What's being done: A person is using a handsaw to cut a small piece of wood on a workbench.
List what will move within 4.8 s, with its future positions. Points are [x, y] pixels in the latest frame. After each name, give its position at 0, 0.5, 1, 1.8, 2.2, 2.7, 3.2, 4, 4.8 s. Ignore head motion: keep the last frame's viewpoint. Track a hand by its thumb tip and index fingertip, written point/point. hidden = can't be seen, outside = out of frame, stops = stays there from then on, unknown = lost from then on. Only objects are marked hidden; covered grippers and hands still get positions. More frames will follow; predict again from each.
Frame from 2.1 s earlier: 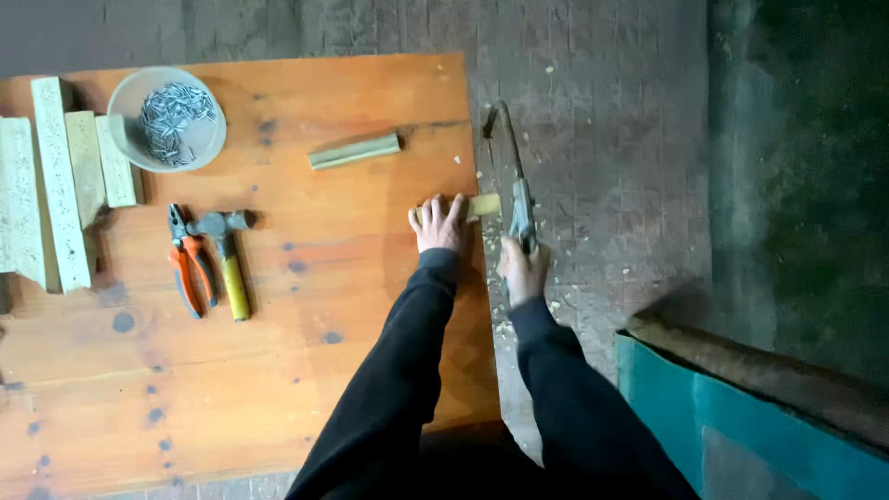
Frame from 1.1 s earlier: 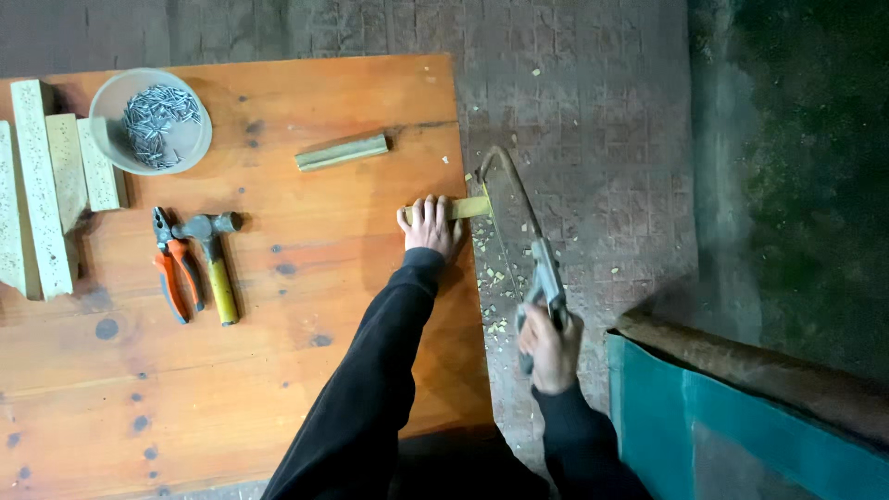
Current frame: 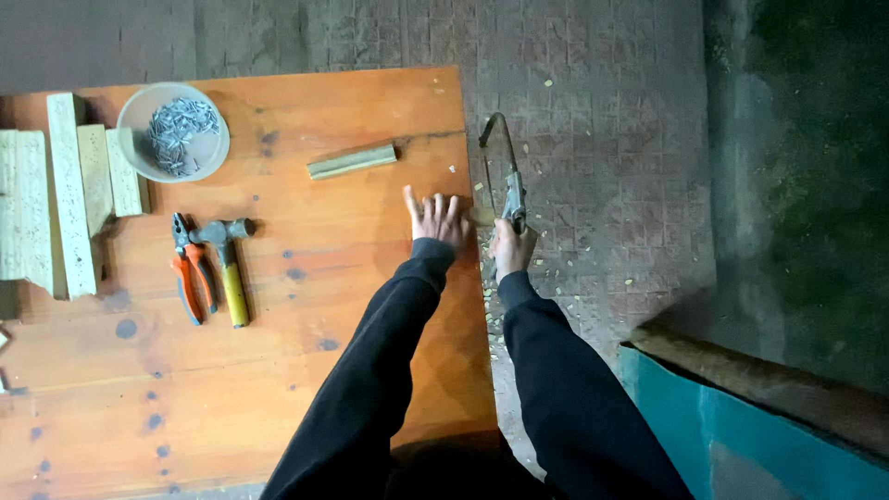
hacksaw with grey handle: [511, 181] [502, 174] [515, 185] [491, 176] [499, 183] [519, 204] [518, 251] [512, 208] [525, 267]
left hand: [466, 218]/[454, 201] [459, 200]/[451, 185] [459, 211]/[443, 189] [466, 222]/[464, 203] [461, 218]/[466, 200] [470, 222]/[463, 198] [473, 228]/[459, 201] [455, 225]/[456, 207] [457, 229]/[454, 205]
right hand: [497, 223]/[494, 238] [491, 224]/[491, 239] [501, 220]/[502, 238] [483, 228]/[486, 242] [488, 238]/[485, 252] [507, 249]/[508, 272] [513, 314]/[506, 311] [497, 259]/[500, 271] [513, 329]/[514, 366]

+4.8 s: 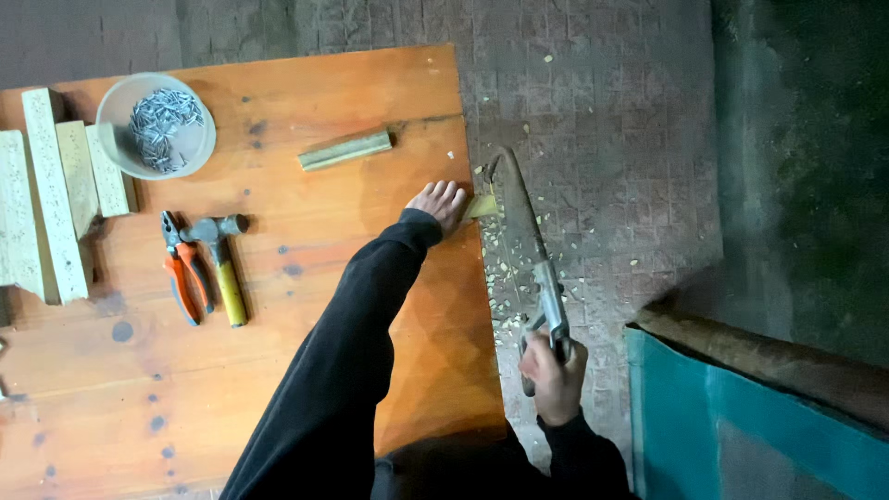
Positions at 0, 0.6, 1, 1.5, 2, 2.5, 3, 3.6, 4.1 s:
hacksaw with grey handle: [539, 264] [544, 233] [503, 160] [517, 217] [507, 166] [521, 242] [505, 169] [534, 263] [507, 158]
right hand: [528, 328]/[530, 368] [547, 285]/[555, 318] [494, 194]/[496, 210] [509, 276]/[509, 292] [498, 212]/[503, 222] [510, 308]/[509, 332] [492, 224]/[500, 239] [523, 326]/[521, 364] [497, 200]/[498, 211]

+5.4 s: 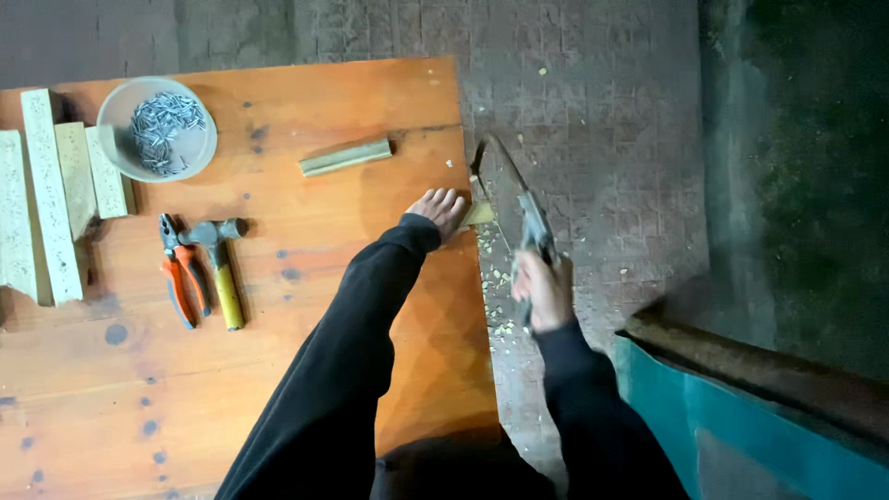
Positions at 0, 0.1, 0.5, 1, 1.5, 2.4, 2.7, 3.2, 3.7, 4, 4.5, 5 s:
hacksaw with grey handle: [524, 215] [529, 228] [501, 168] [527, 229] [502, 168] [506, 189] [499, 168] [532, 250] [531, 240] [518, 218] [504, 178] [526, 221]
right hand: [519, 253]/[526, 275] [520, 268]/[530, 294] [495, 189]/[498, 203] [521, 279]/[524, 298] [494, 194]/[495, 205] [505, 219]/[512, 233] [490, 199]/[495, 215] [520, 300]/[527, 331] [528, 270]/[536, 306] [511, 259]/[518, 280] [494, 212]/[499, 225] [523, 263]/[533, 283]

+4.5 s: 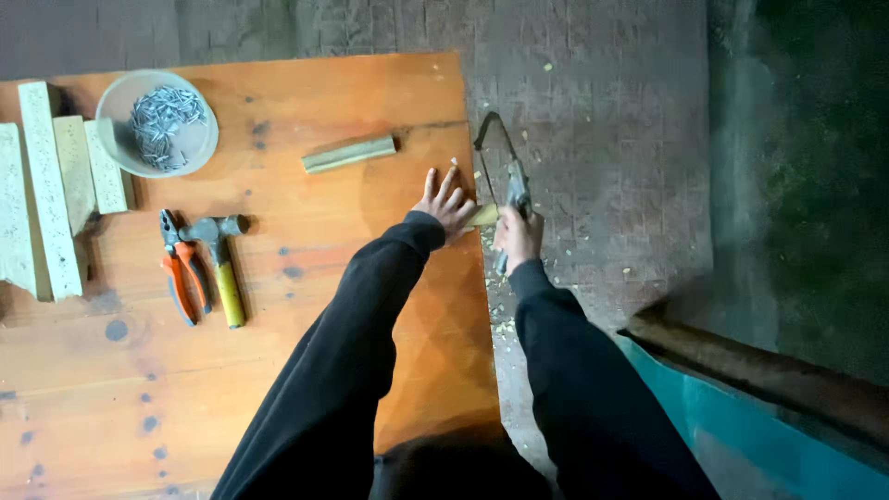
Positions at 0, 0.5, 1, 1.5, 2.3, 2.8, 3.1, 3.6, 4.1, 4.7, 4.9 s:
hacksaw with grey handle: [511, 175] [533, 219] [505, 167] [539, 216] [518, 213] [517, 176] [512, 181] [529, 232] [509, 184] [518, 189] [504, 172]
right hand: [500, 209]/[504, 223] [529, 262]/[539, 283] [495, 190]/[502, 205] [536, 255]/[543, 283] [512, 268]/[514, 292] [510, 204]/[516, 220] [500, 226]/[502, 243] [519, 287]/[528, 318] [495, 237]/[498, 254] [513, 218]/[522, 235] [495, 189]/[501, 201]

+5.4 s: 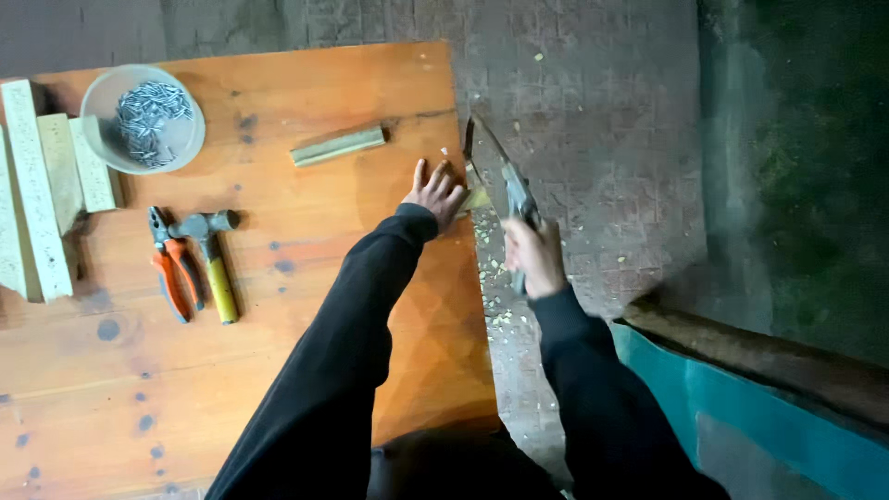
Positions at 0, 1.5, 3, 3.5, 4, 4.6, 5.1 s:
hacksaw with grey handle: [508, 187] [501, 162] [505, 186] [504, 169] [520, 213] [494, 157] [500, 158]
right hand: [503, 222]/[512, 240] [491, 179]/[499, 196] [500, 240]/[501, 258] [490, 221]/[495, 244] [511, 262]/[517, 286] [486, 184]/[491, 199] [489, 195]/[495, 214]

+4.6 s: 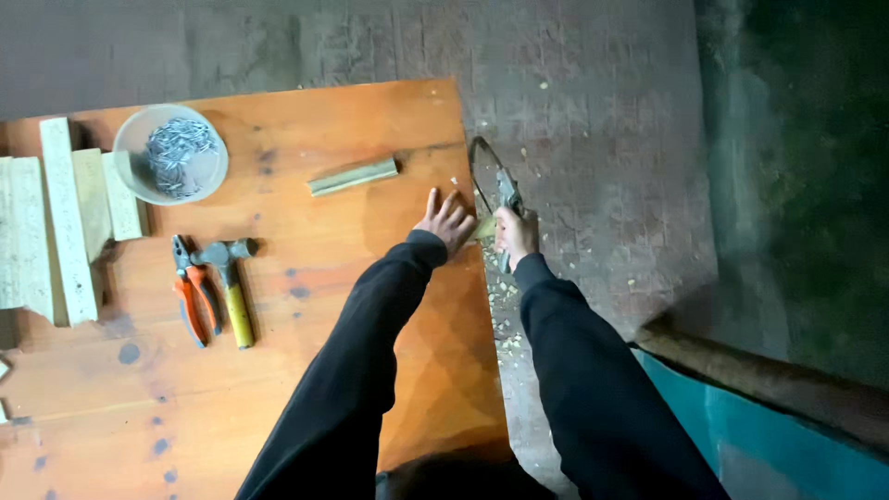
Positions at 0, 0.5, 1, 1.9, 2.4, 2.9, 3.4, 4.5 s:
hacksaw with grey handle: [501, 187] [507, 188] [505, 188] [528, 238] [543, 267] [563, 295] [552, 277] [513, 202]
right hand: [494, 212]/[499, 227] [497, 224]/[503, 241] [496, 214]/[504, 224] [527, 285]/[525, 318] [543, 319]/[541, 355] [561, 341]/[562, 376] [551, 323]/[555, 367] [512, 233]/[519, 252]

